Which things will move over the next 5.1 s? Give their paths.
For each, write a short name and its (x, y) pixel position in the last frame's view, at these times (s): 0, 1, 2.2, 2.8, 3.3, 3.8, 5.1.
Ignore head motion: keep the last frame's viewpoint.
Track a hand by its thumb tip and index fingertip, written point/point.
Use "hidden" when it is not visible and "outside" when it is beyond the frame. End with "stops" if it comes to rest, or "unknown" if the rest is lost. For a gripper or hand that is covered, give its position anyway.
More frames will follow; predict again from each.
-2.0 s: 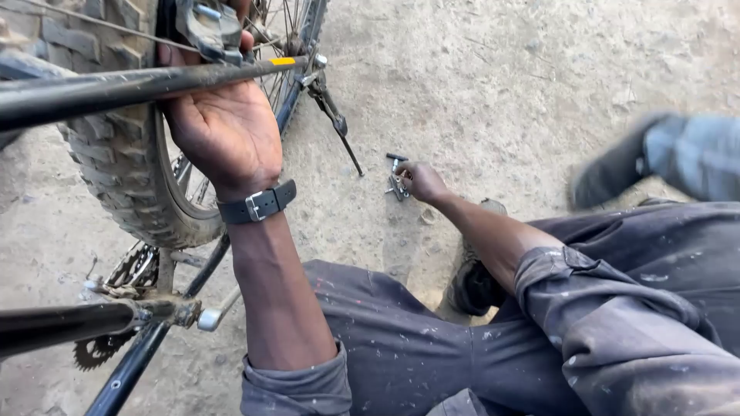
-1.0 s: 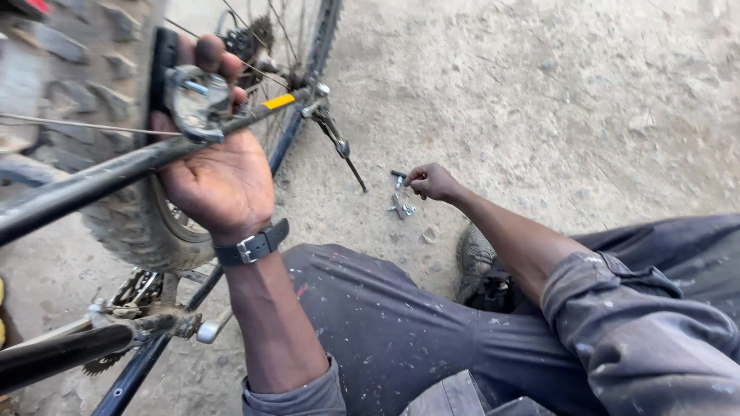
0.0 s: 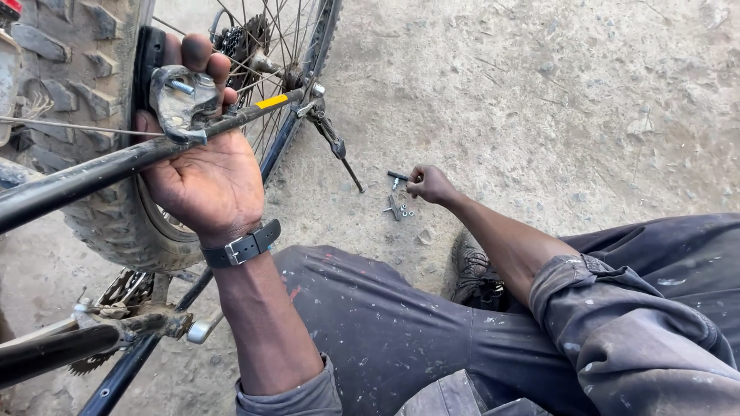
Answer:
metal Allen key: hidden (246, 63) (265, 36) (275, 31) (279, 91) (254, 55) hidden
black brake pad: (148, 67) (165, 51) (146, 58) (140, 56) (143, 56) (143, 56) (156, 50)
left hand: (143, 120)/(168, 47) (155, 102)/(157, 51) (139, 91)/(139, 54) (136, 100)/(144, 51) (138, 98)/(133, 53) (138, 93)/(135, 59) (152, 96)/(146, 65)
right hand: (405, 189)/(410, 185) (168, 95)/(154, 77) (173, 85)/(151, 92) (214, 54)/(186, 31) (178, 69)/(178, 56) (180, 95)/(176, 64) (144, 70)/(170, 92)

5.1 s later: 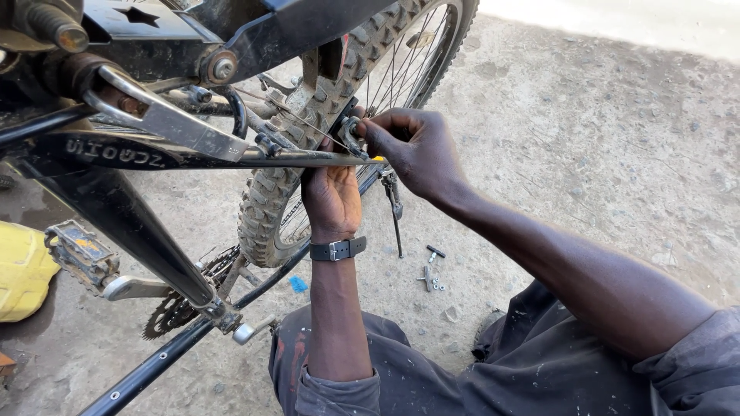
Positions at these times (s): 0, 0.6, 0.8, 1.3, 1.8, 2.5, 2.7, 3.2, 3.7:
small silver nut: hidden hidden hidden hidden (430, 145) (356, 133) (358, 132) (361, 126) (365, 125)
left hand: (331, 138)/(333, 122) (329, 149)/(345, 122) (326, 148)/(333, 127) (325, 151)/(325, 130) (329, 141)/(342, 118) (324, 131)/(331, 115) (326, 133)/(331, 118) (347, 123)/(354, 109) (331, 126)/(343, 114)
right hand: (358, 122)/(362, 136) (422, 168)/(424, 189) (452, 253)/(451, 260) (440, 283)/(436, 277) (428, 148)/(433, 145) (360, 141)/(364, 125) (352, 141)/(361, 126) (362, 130)/(368, 124) (367, 127)/(370, 136)

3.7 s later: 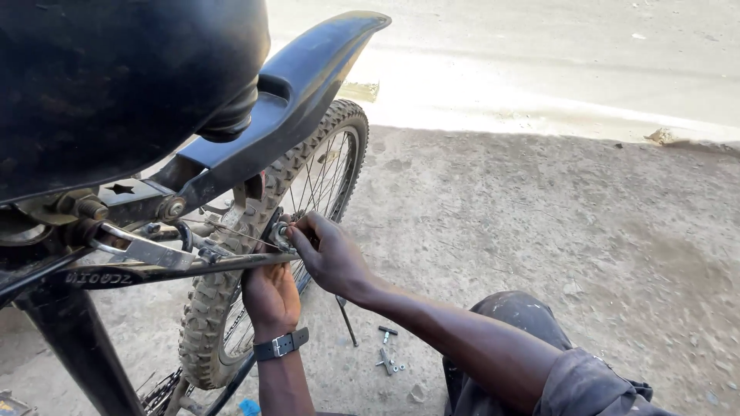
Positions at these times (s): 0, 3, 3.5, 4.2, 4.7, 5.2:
small silver nut: (286, 231) hidden (270, 236) stops
black brake pad: (272, 224) hidden (257, 229) stops
left hand: (258, 237)/(267, 226) (305, 221)/(320, 207) (251, 248)/(251, 234) (255, 254)/(255, 242) (252, 257)/(251, 247) (250, 253)/(249, 240)
right hand: (288, 233)/(292, 238) (295, 254)/(287, 222) (271, 241)/(278, 237) (278, 229)/(280, 243) (274, 235)/(278, 240) (274, 232)/(281, 247)

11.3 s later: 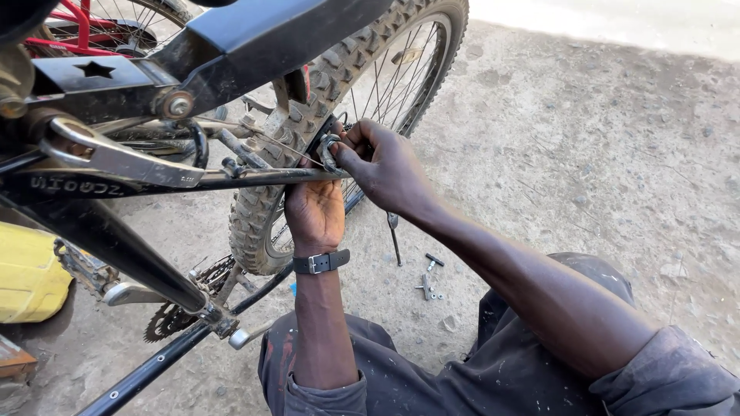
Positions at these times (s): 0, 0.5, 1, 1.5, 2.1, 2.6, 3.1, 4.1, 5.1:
metal Allen key: hidden hidden hidden hidden hidden hidden hidden (415, 151) (385, 121)
left hand: (307, 160)/(311, 145) (310, 161)/(310, 148) (312, 153)/(316, 137) (318, 155)/(321, 140) (311, 166)/(312, 148) (308, 160)/(322, 129) (309, 152)/(329, 125) stops
right hand: (338, 150)/(346, 156) (323, 122)/(334, 122) (332, 153)/(344, 158) (326, 153)/(335, 155) (340, 148)/(345, 156) (338, 149)/(341, 149) (338, 148)/(345, 153) (414, 129)/(387, 102) (410, 126)/(391, 104)

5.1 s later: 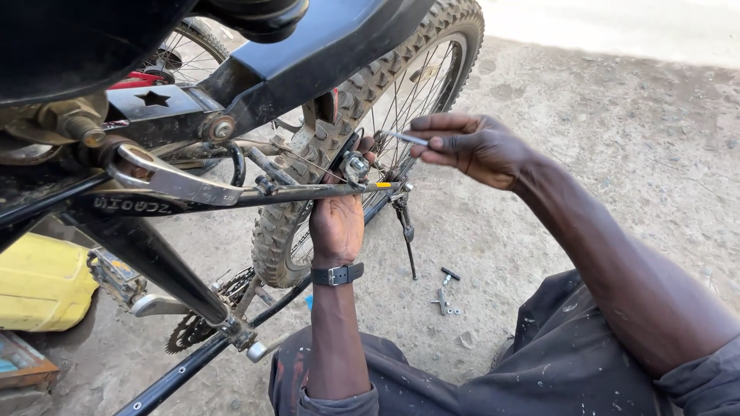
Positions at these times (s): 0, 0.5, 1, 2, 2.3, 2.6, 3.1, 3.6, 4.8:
metal Allen key: (407, 139) (427, 153) (380, 169) (365, 169) (364, 173) (366, 172) stops
right hand: (432, 144)/(413, 122) (425, 146)/(401, 138) (391, 177)/(386, 176) (371, 177)/(375, 174) (364, 181)/(372, 186) (366, 179)/(374, 191) (369, 180)/(377, 180) (373, 178)/(378, 181) (371, 175)/(377, 198)

